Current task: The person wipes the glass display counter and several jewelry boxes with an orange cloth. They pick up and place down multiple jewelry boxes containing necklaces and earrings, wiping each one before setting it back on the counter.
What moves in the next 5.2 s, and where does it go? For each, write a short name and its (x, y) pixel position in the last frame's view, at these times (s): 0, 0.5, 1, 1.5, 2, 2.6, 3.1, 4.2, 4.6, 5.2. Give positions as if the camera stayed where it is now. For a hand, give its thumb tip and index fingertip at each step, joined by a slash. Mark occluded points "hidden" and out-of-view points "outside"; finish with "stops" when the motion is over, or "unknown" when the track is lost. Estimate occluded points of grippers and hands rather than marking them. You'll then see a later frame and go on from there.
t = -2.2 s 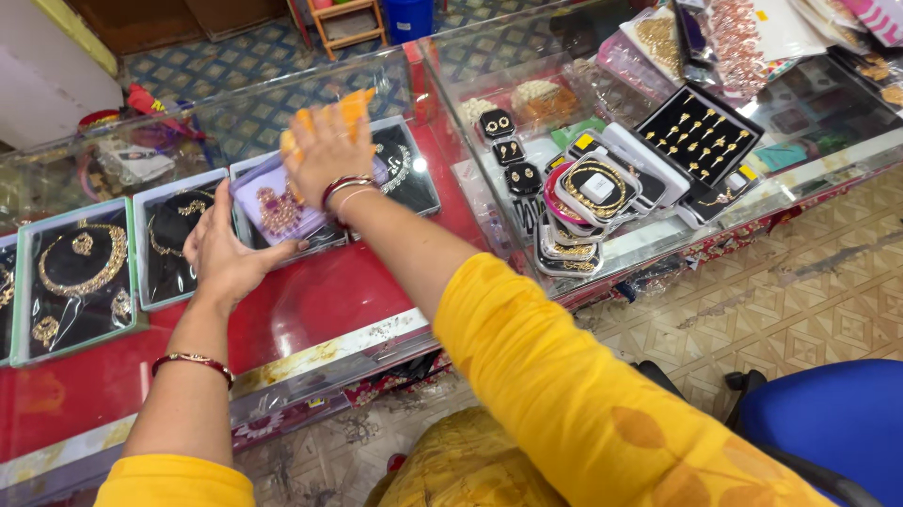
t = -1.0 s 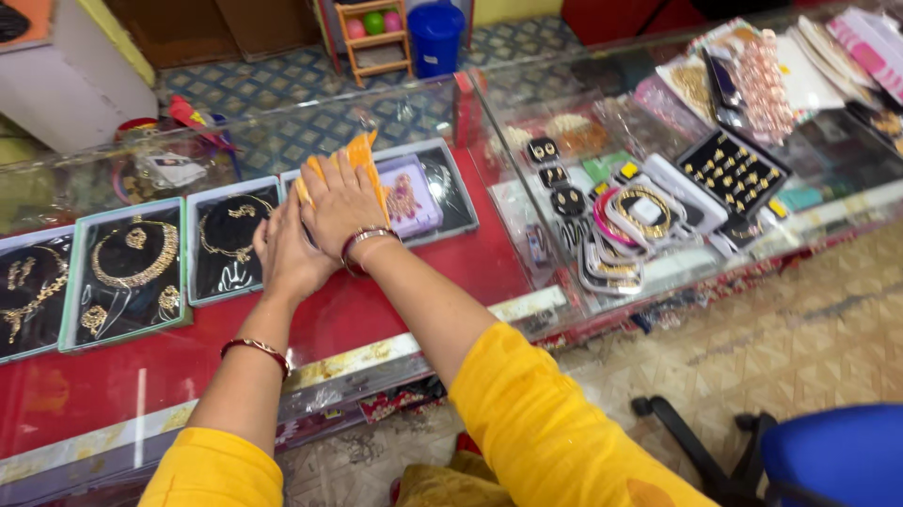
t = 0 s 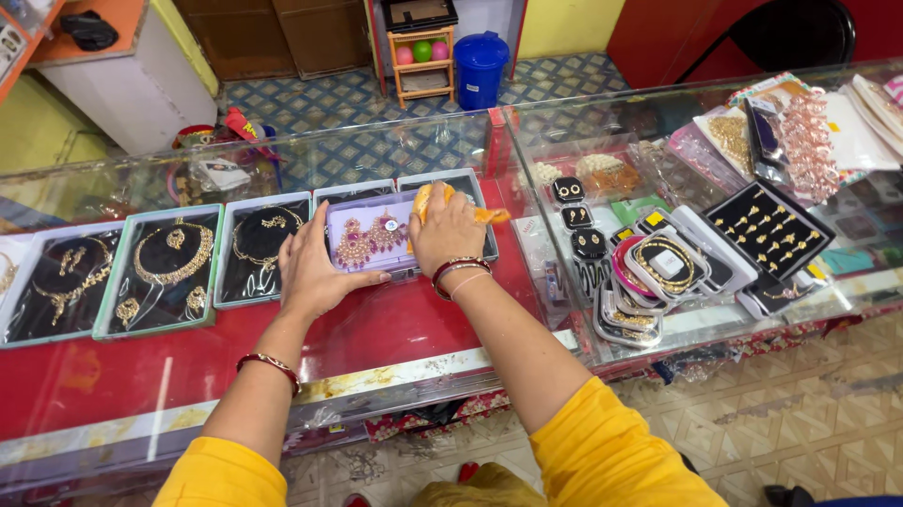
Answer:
orange cloth: (443, 211) (455, 232) (409, 177) (365, 205) (354, 209) (346, 204) (438, 185) (373, 146) (398, 137) (399, 155)
purple earring box: (388, 232) (387, 232) (375, 229) (406, 218) (413, 217) (408, 216) (367, 231) (346, 213) (355, 201) (356, 199)
left hand: (386, 282)/(322, 204) (387, 273)/(323, 196) (364, 253)/(345, 207) (378, 253)/(363, 217) (373, 235)/(358, 221) (371, 241)/(358, 220) (366, 263)/(354, 220) (351, 192)/(351, 171) (360, 209)/(354, 176) (366, 211)/(357, 175)
right hand: (412, 219)/(442, 181) (429, 238)/(462, 206) (385, 198)/(412, 145) (351, 223)/(364, 196) (326, 225)/(345, 202) (329, 219)/(345, 194) (440, 166)/(450, 156) (318, 164)/(336, 139) (359, 147)/(375, 122) (402, 129)/(409, 120)

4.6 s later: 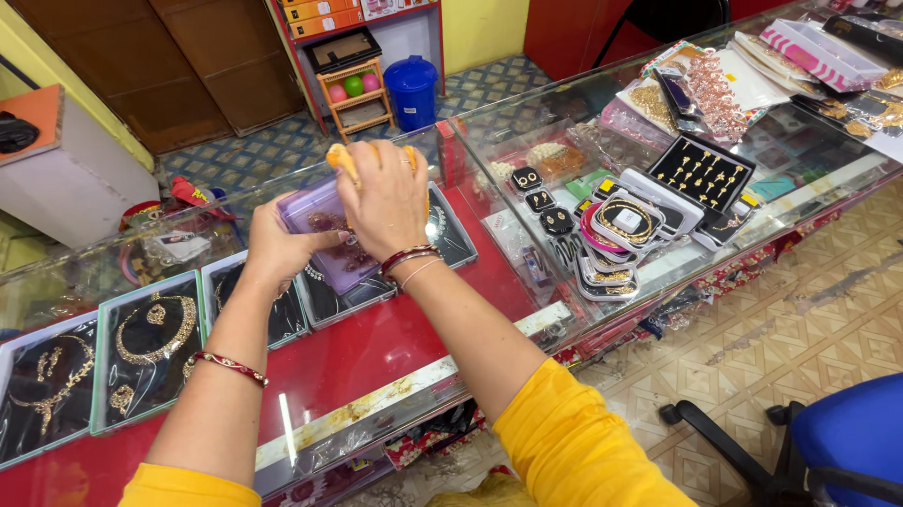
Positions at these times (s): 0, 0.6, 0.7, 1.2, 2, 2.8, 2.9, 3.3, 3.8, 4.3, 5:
orange cloth: (364, 162) (367, 178) (361, 162) (282, 232) (354, 196) (344, 194) (363, 192) (389, 188) (401, 221) (379, 222) (422, 219)
purple earring box: (333, 232) (335, 229) (333, 233) (347, 243) (323, 254) (313, 245) (312, 246) (337, 245) (368, 238) (372, 241) (368, 232)
left hand: (340, 239)/(326, 209) (347, 238)/(331, 206) (346, 241)/(330, 209) (313, 266)/(303, 242) (327, 274)/(309, 245) (327, 247)/(318, 219) (324, 241)/(311, 213) (289, 232)/(265, 230) (306, 241)/(320, 239) (303, 244)/(317, 242) (305, 243)/(308, 223)
right hand: (330, 178)/(340, 152) (366, 154)/(369, 145) (355, 151)/(359, 143) (274, 246)/(273, 214) (345, 199)/(350, 182) (342, 194)/(339, 170) (363, 187)/(361, 174) (384, 186)/(396, 171) (350, 227)/(364, 196) (344, 256)/(342, 223) (416, 201)/(434, 174)

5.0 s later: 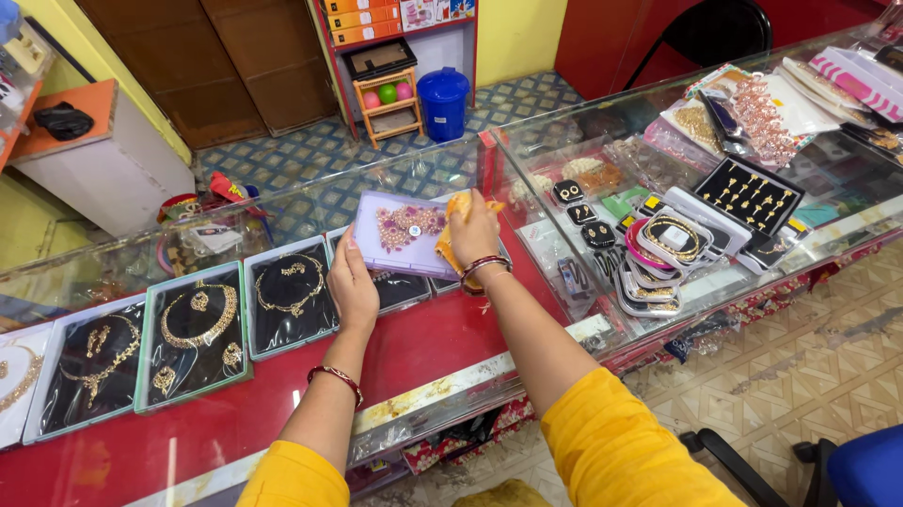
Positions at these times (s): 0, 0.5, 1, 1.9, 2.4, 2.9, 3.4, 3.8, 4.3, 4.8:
orange cloth: (460, 225) (474, 202) (462, 196) (417, 241) (459, 208) (437, 211) (408, 236) (477, 214) (438, 210) (476, 217)
purple earring box: (411, 235) (411, 221) (401, 223) (431, 236) (424, 238) (430, 238) (431, 237) (423, 241) stops
left hand: (352, 241)/(354, 223) (365, 237)/(347, 205) (340, 242)/(342, 218) (427, 281)/(352, 213) (432, 284)/(334, 216) (424, 283)/(329, 217) (414, 274)/(351, 218) (429, 286)/(349, 225) stops
right hand: (456, 208)/(475, 183) (470, 199)/(481, 155) (458, 209)/(455, 161) (404, 246)/(404, 216) (409, 217)/(415, 193) (398, 224)/(400, 198) (373, 257)/(370, 226) (427, 227)/(436, 195) (393, 223)/(400, 200) (438, 213)/(457, 182)

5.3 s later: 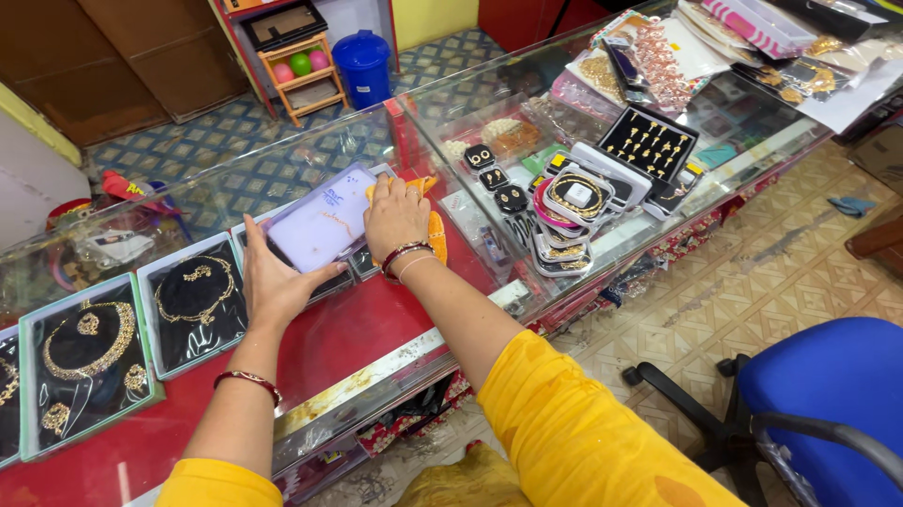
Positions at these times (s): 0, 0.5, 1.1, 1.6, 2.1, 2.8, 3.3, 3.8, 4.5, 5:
orange cloth: (419, 218) (459, 215) (459, 215) (459, 215) (459, 215) (459, 215) hidden hidden hidden hidden
purple earring box: (329, 220) (318, 212) (269, 204) (204, 255) (130, 328) outside outside outside outside outside
left hand: (343, 271)/(238, 217) (318, 248)/(232, 213) (189, 226)/(192, 211) (140, 284)/(126, 263) (53, 364)/(42, 345) outside outside outside outside outside
right hand: (373, 209)/(385, 176) (409, 215)/(402, 159) (308, 199)/(309, 171) (243, 240)/(242, 209) (173, 305)/(174, 271) outside outside outside outside outside

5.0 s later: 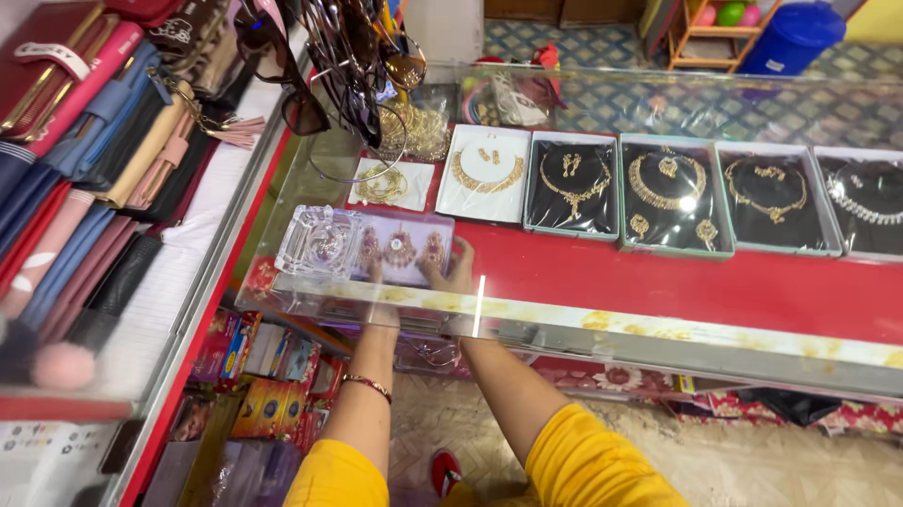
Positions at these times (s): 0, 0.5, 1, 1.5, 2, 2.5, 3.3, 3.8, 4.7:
purple earring box: (398, 248) (389, 237) (387, 236) (382, 235) (383, 230) (379, 232) (378, 235) (377, 233) (375, 245)
left hand: (393, 237)/(380, 224) (379, 242)/(374, 238) (389, 239)/(387, 233) (387, 245)/(388, 238) (407, 253)/(361, 235) (396, 250)/(366, 237) (390, 250)/(368, 240) (389, 259)/(351, 233) (424, 326)/(408, 309)
right hand: (422, 261)/(454, 236) (415, 249)/(448, 228) (417, 242)/(444, 222) (411, 238)/(419, 212) (412, 239)/(431, 215) (414, 240)/(424, 217) (398, 258)/(412, 226) (402, 271)/(413, 230) (407, 337)/(406, 314)

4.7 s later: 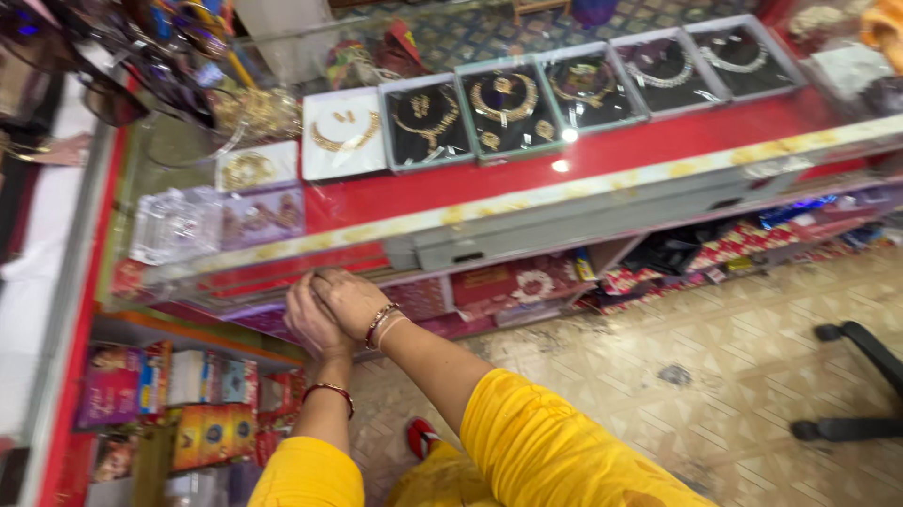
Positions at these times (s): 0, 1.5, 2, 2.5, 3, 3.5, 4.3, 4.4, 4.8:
left hand: (332, 281)/(312, 271) (883, 31)/(893, 21) outside outside outside outside outside outside outside
right hand: (321, 298)/(314, 279) (899, 42)/(900, 30) outside outside outside outside outside outside outside

